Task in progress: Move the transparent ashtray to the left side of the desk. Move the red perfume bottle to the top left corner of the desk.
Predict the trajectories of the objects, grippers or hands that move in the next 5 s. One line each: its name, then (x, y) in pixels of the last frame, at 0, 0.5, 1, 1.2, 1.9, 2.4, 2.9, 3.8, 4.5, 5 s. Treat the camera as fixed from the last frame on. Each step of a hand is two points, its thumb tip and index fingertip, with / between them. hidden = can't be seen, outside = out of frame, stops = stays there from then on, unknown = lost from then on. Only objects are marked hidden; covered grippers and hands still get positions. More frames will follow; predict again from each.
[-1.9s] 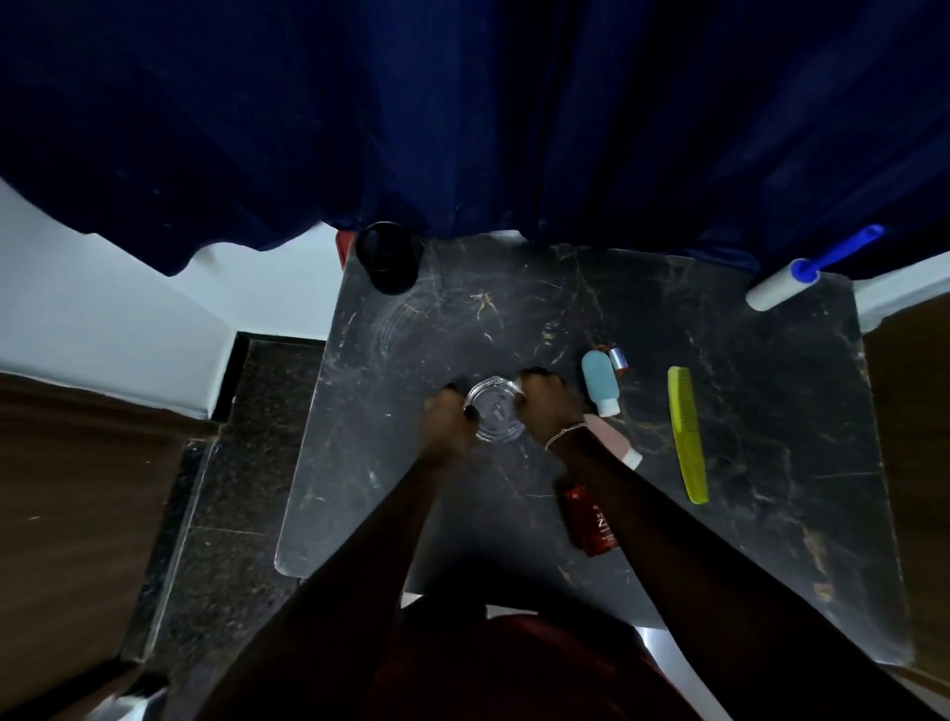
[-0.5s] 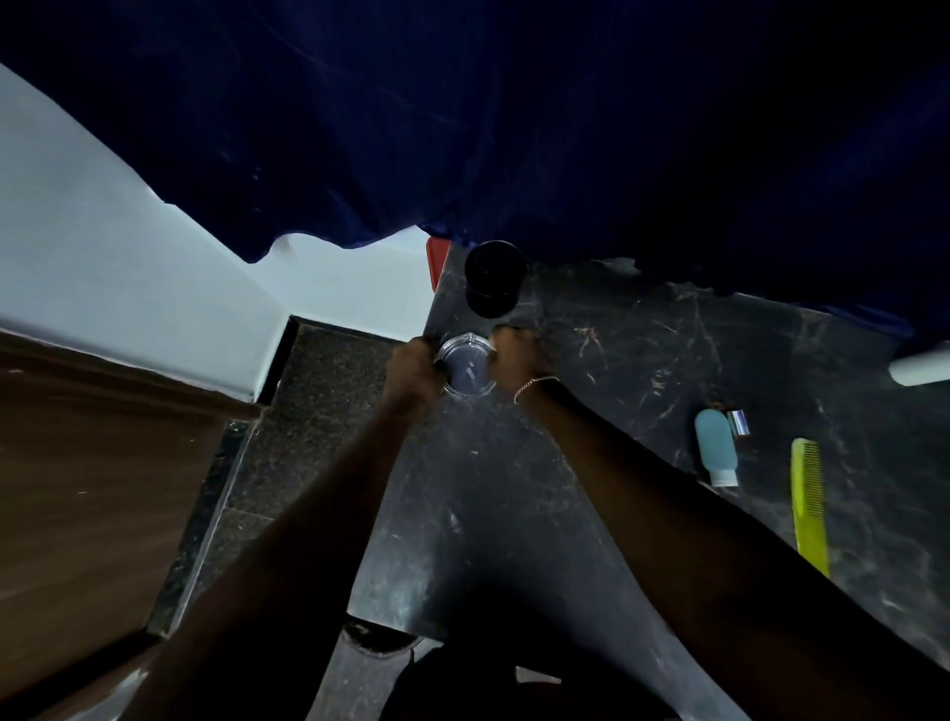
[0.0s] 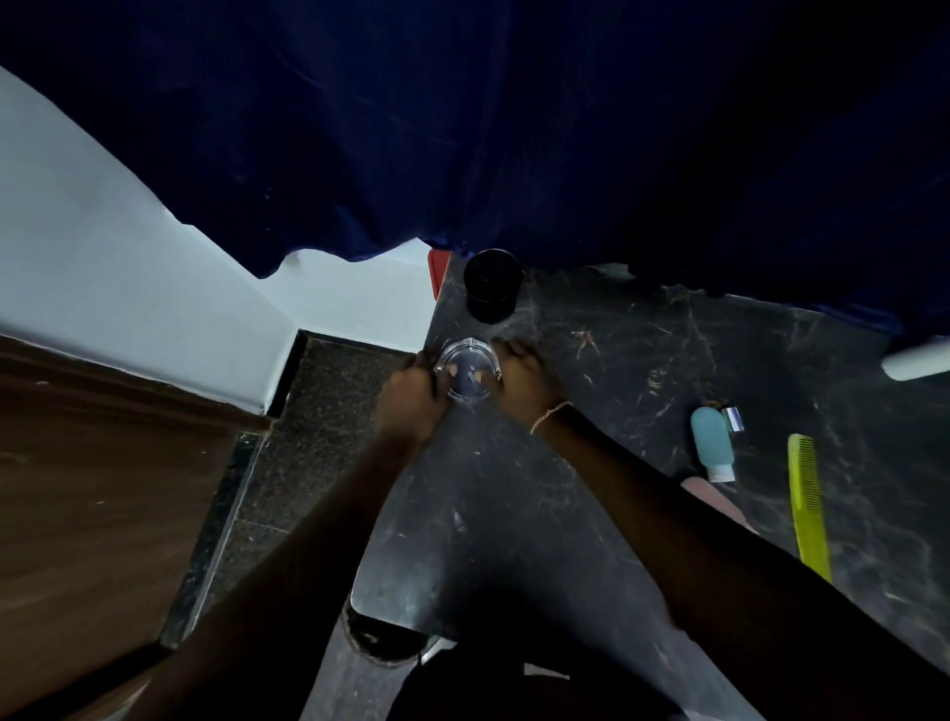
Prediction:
red perfume bottle: (705, 592) (705, 592) (705, 592) (705, 592) (705, 592) (705, 592) (705, 592) (717, 588) (726, 637) outside
silver perfume cap: (732, 419) (732, 419) (732, 419) (732, 419) (732, 419) (732, 419) (731, 416) (768, 440) (760, 543) (705, 637)
left hand: (449, 367)/(430, 361) (524, 452)/(509, 397) (655, 487)/(633, 429) (702, 487)/(672, 430) (708, 448)/(694, 460) (714, 440)/(699, 453) (718, 444)/(699, 460) (749, 600)/(684, 562) (751, 634)/(729, 604) outside/(703, 683)
right hand: (482, 373)/(495, 345) (546, 452)/(573, 398) (688, 491)/(721, 451) (730, 499)/(762, 457) (741, 465)/(742, 461) (730, 453)/(728, 451) (738, 418)/(749, 423) (766, 443)/(780, 472) (753, 557)/(743, 526) (708, 652)/(696, 615)

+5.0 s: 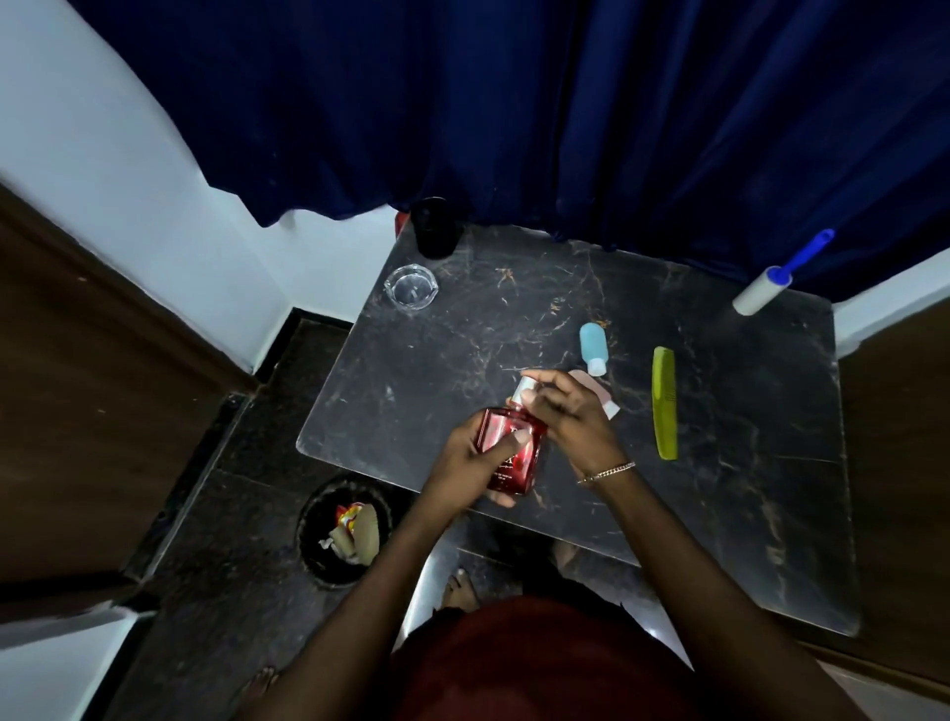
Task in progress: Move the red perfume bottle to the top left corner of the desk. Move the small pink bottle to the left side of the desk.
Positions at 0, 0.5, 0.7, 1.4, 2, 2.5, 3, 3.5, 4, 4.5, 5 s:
red perfume bottle: (508, 449) (489, 450) (494, 434) (531, 397) (524, 316) (498, 253) (492, 241) stops
silver perfume cap: (524, 391) (507, 397) (512, 377) (552, 343) (535, 274) (504, 227) (496, 218) stops
left hand: (528, 431)/(519, 420) (509, 434)/(500, 424) (516, 414)/(504, 404) (539, 397)/(540, 376) (507, 318)/(509, 307) (490, 275)/(487, 255) (480, 270)/(475, 236) (483, 266)/(474, 231) (491, 305)/(487, 271) (561, 387)/(561, 386) (574, 404)/(578, 408)
right hand: (523, 397)/(519, 377) (510, 403)/(505, 374) (514, 386)/(511, 357) (546, 400)/(545, 363) (521, 325)/(529, 306) (500, 259)/(502, 239) (494, 251)/(500, 227) (493, 250)/(499, 228) (523, 278)/(546, 252) (601, 391)/(610, 379) (583, 406)/(596, 409)

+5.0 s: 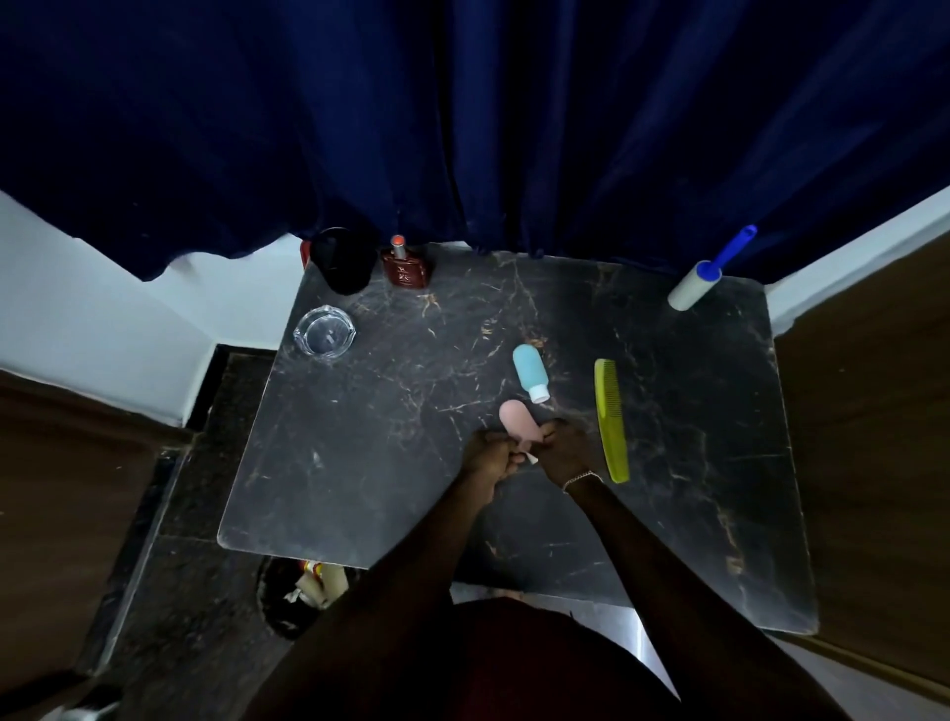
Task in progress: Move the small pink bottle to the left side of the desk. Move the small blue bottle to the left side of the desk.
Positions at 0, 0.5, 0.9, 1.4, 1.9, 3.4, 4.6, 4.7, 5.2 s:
small pink bottle: (521, 427) (447, 381) (412, 323) (405, 312) stops
small blue bottle: (530, 372) (530, 372) (530, 372) (530, 372) (530, 372) (503, 369) (390, 347) stops
left hand: (516, 447)/(522, 447) (432, 397)/(432, 392) (390, 353)/(396, 329) (381, 345)/(388, 316) (388, 340)/(383, 317) (493, 394)/(491, 389) (383, 366)/(379, 345) (382, 363)/(382, 342) (378, 372)/(378, 343)
right hand: (526, 447)/(541, 446) (440, 403)/(450, 389) (411, 332)/(420, 312) (402, 320)/(413, 298) (398, 327)/(416, 297) (508, 390)/(519, 375) (391, 358)/(409, 321) (391, 359)/(408, 324) (389, 359)/(401, 339)

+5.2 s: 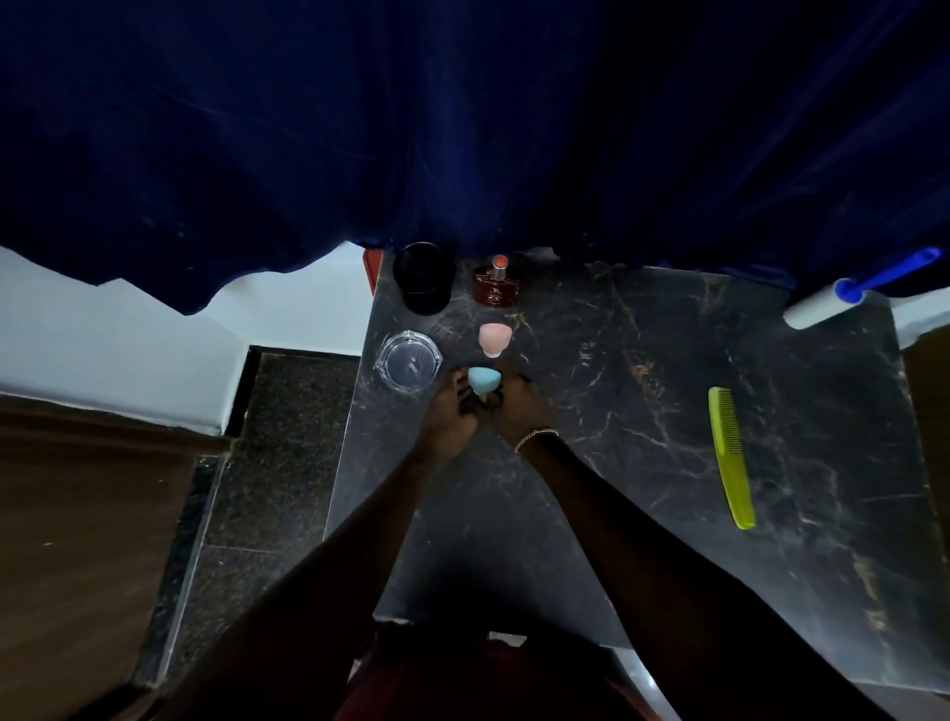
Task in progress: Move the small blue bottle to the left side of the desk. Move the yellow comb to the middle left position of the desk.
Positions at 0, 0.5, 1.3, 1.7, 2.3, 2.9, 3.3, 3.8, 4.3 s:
yellow comb: (730, 458) (730, 458) (737, 459) (731, 458) (645, 415) (577, 351) (564, 352) (560, 355) (548, 350)
left hand: (478, 412)/(473, 377) (493, 448)/(476, 417) (731, 490)/(717, 436) (720, 492)/(716, 443) (612, 444)/(615, 405) (570, 376)/(573, 373) (559, 368)/(560, 366) (561, 375)/(552, 374) (558, 388)/(555, 375)
right hand: (489, 397)/(497, 371) (529, 424)/(545, 385) (741, 483)/(755, 454) (740, 482)/(747, 464) (638, 443)/(656, 440) (569, 372)/(578, 367) (565, 366)/(568, 367) (568, 363)/(567, 368) (557, 369)/(563, 368)

